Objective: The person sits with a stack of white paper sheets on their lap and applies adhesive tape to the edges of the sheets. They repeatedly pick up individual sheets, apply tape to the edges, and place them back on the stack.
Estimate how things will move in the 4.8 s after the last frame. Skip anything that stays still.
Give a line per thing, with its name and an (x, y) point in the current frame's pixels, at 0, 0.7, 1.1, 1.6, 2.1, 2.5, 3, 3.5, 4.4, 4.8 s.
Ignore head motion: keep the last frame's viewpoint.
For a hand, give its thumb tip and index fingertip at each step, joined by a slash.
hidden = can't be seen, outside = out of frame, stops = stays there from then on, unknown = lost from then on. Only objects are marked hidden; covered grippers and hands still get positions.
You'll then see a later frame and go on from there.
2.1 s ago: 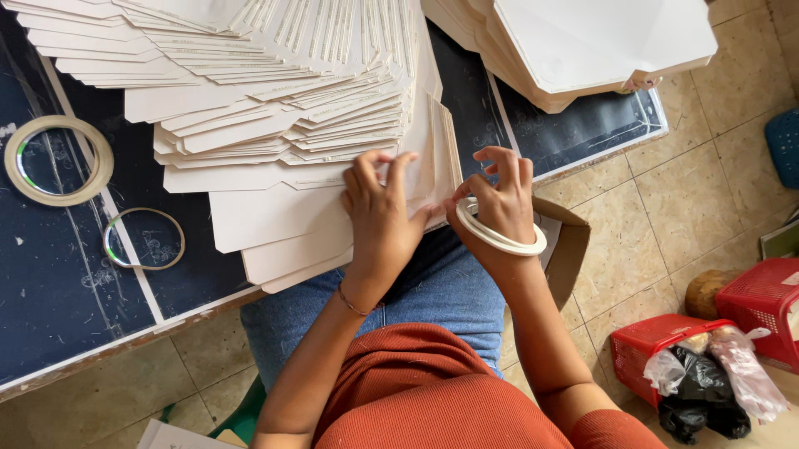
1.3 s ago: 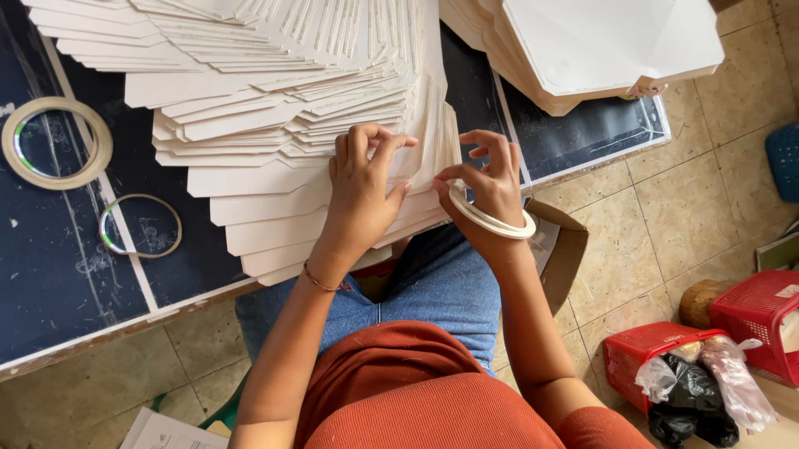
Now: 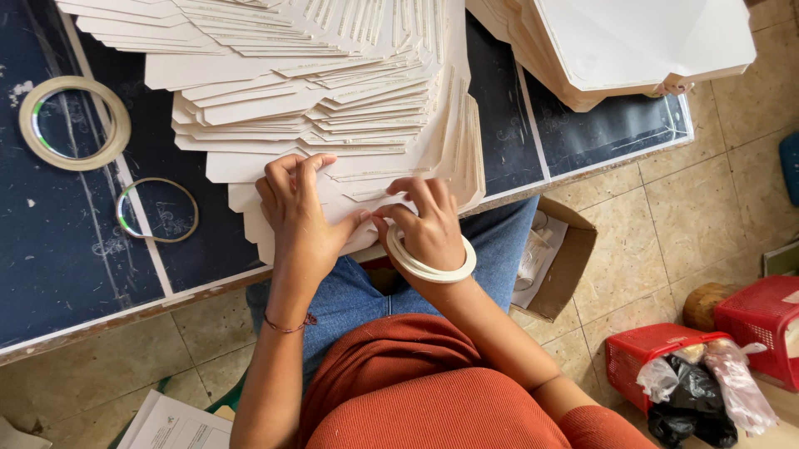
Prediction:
thin white tape roll: (431, 253) (512, 223) (537, 216) (517, 205) (542, 234) (553, 142) (515, 47) outside (714, 103) (698, 137)
batch of taped white paper sheets: (293, 69) (296, 66) (310, 61) (301, 50) (299, 44) (287, 22) (288, 3) (329, 1) (471, 44) outside
left hand: (367, 220)/(331, 163) (433, 208)/(407, 162) (365, 153)/(388, 128) (437, 180)/(420, 116) (439, 184)/(426, 120) (375, 74)/(383, 64) outside (266, 29)/(184, 25) (265, 14)/outside (167, 121)/(88, 50)
right hand: (375, 215)/(382, 217) (460, 194)/(479, 194) (483, 158)/(496, 166) (466, 170)/(474, 171) (501, 182)/(504, 181) (519, 101)/(529, 73) outside outside (604, 86)/outside (577, 104)/outside

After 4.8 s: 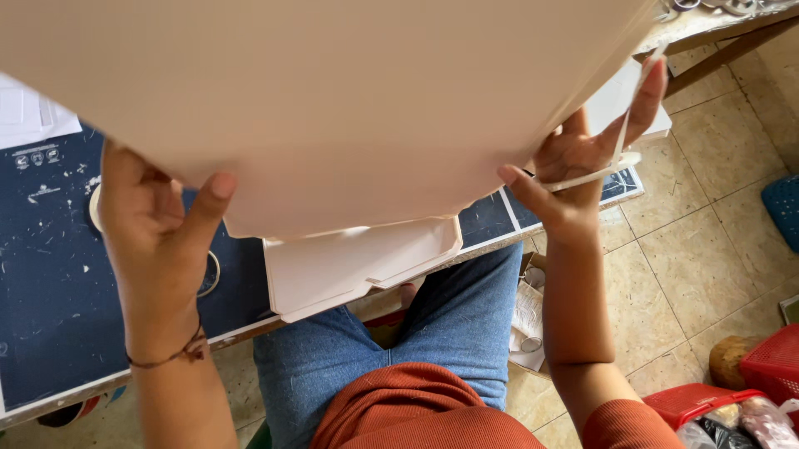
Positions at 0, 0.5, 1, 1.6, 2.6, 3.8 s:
thin white tape roll: (584, 176) (528, 243) (607, 274) (674, 213) (517, 189) outside
batch of taped white paper sheets: (362, 94) (397, 195) (382, 183) (324, 165) (321, 183) (545, 75)
left hand: (222, 177)/(182, 140) (296, 243)/(210, 169) (283, 237)/(208, 184) (216, 237)/(59, 233) (265, 231)/(190, 196) (508, 86)/(488, 85)
right hand: (499, 160)/(674, 83) (488, 231)/(566, 156) (532, 169)/(491, 182) (471, 210)/(553, 147) (460, 185)/(553, 110) outside

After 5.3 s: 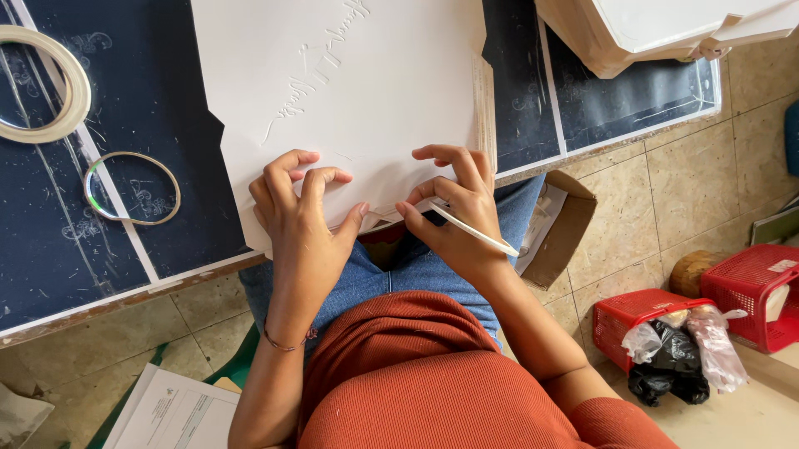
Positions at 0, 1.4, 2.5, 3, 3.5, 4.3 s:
thin white tape roll: (474, 229) (548, 194) (515, 192) (500, 226) (481, 226) (560, 187)
embossed white paper sheet: (350, 94) (340, 98) (315, 48) (320, 49) stops
embossed white paper sheet: hidden hidden (295, 205) (295, 205) (382, 176) (412, 141)
left hand: (366, 209)/(344, 185) (380, 209)/(346, 185) (423, 155)/(401, 101) (398, 152)/(384, 98) (383, 203)/(347, 143) (435, 173)/(408, 113)
right hand: (394, 206)/(413, 206) (472, 170)/(494, 173) (451, 144)/(455, 141) (425, 189)/(433, 188) (409, 182)/(413, 167) (491, 147)/(504, 151)

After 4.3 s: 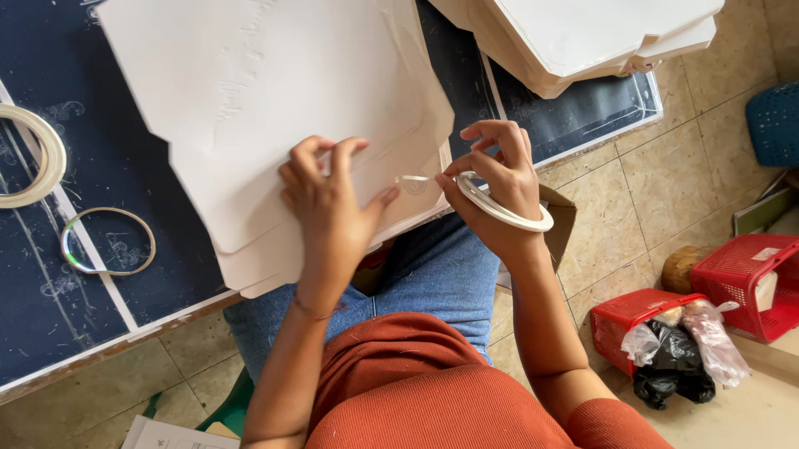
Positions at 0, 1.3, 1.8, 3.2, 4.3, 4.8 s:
thin white tape roll: (504, 203) (482, 185) (481, 188) (497, 246) (472, 266) (492, 246)
stack of white die-cut sheets: (350, 218) (350, 218) (350, 218) (338, 243) (331, 235) (321, 228)
embossed white paper sheet: (268, 100) (162, 110) stops
embossed white paper sheet: (362, 175) (362, 142) (354, 102) (320, 140) stops
embossed white paper sheet: hidden (386, 210) (404, 163) (389, 171) stops
left hand: (395, 201)/(361, 149) (339, 231)/(300, 185) (409, 180)/(389, 140) (228, 253)/(84, 257) (276, 285)/(212, 260) (232, 281)/(158, 267)
right hand: (438, 173)/(451, 176) (417, 170)/(430, 165) (415, 168)/(429, 164) (432, 227)/(463, 198) (424, 241)/(441, 206) (445, 210)/(434, 203)

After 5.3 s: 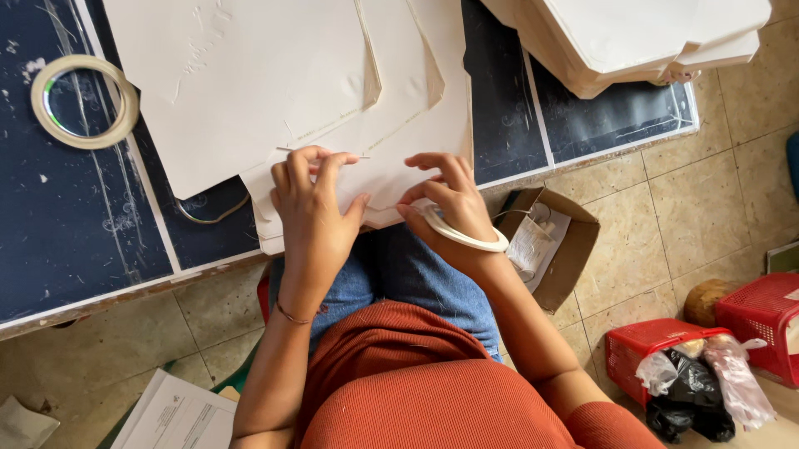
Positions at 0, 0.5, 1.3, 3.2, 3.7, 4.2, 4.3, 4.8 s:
thin white tape roll: (466, 231) (453, 232) (514, 203) hidden hidden (574, 316) (571, 297) (472, 214)
embossed white paper sheet: (399, 156) (386, 166) (388, 152) (358, 149) stops
embossed white paper sheet: hidden hidden hidden (366, 196) (366, 196) (366, 196) (366, 196) (380, 182)
left hand: (365, 203)/(350, 163) (377, 207)/(347, 163) (452, 196)/(436, 139) unknown
right hand: (399, 209)/(406, 205) (388, 195)/(397, 197) (465, 165)/(475, 166) unknown

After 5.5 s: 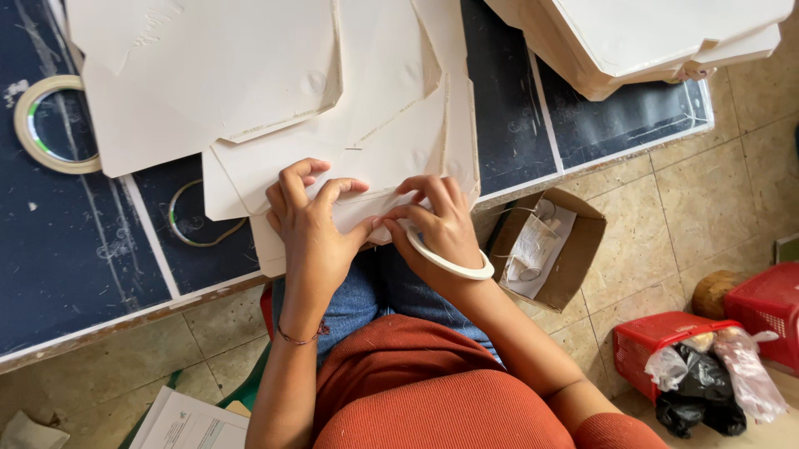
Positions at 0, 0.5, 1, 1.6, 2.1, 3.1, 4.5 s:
thin white tape roll: (449, 254) (535, 213) (535, 212) (506, 217) (462, 249) (531, 209) (508, 228)
embossed white paper sheet: (393, 150) (393, 150) (381, 123) (356, 133) stops
embossed white paper sheet: (375, 212) (422, 196) (420, 176) (400, 160) (412, 151) stops
left hand: (381, 224)/(359, 195) (380, 226)/(360, 198) (403, 167)/(423, 146) (426, 181)/(395, 132) (373, 211)/(338, 143) (397, 221)/(369, 153) (425, 171)/(387, 138)
right hand: (384, 219)/(392, 219) (473, 183)/(485, 184) (469, 173)/(480, 169) (450, 175)/(453, 178) (400, 219)/(408, 219) (474, 182)/(486, 184) (450, 188)/(454, 188)

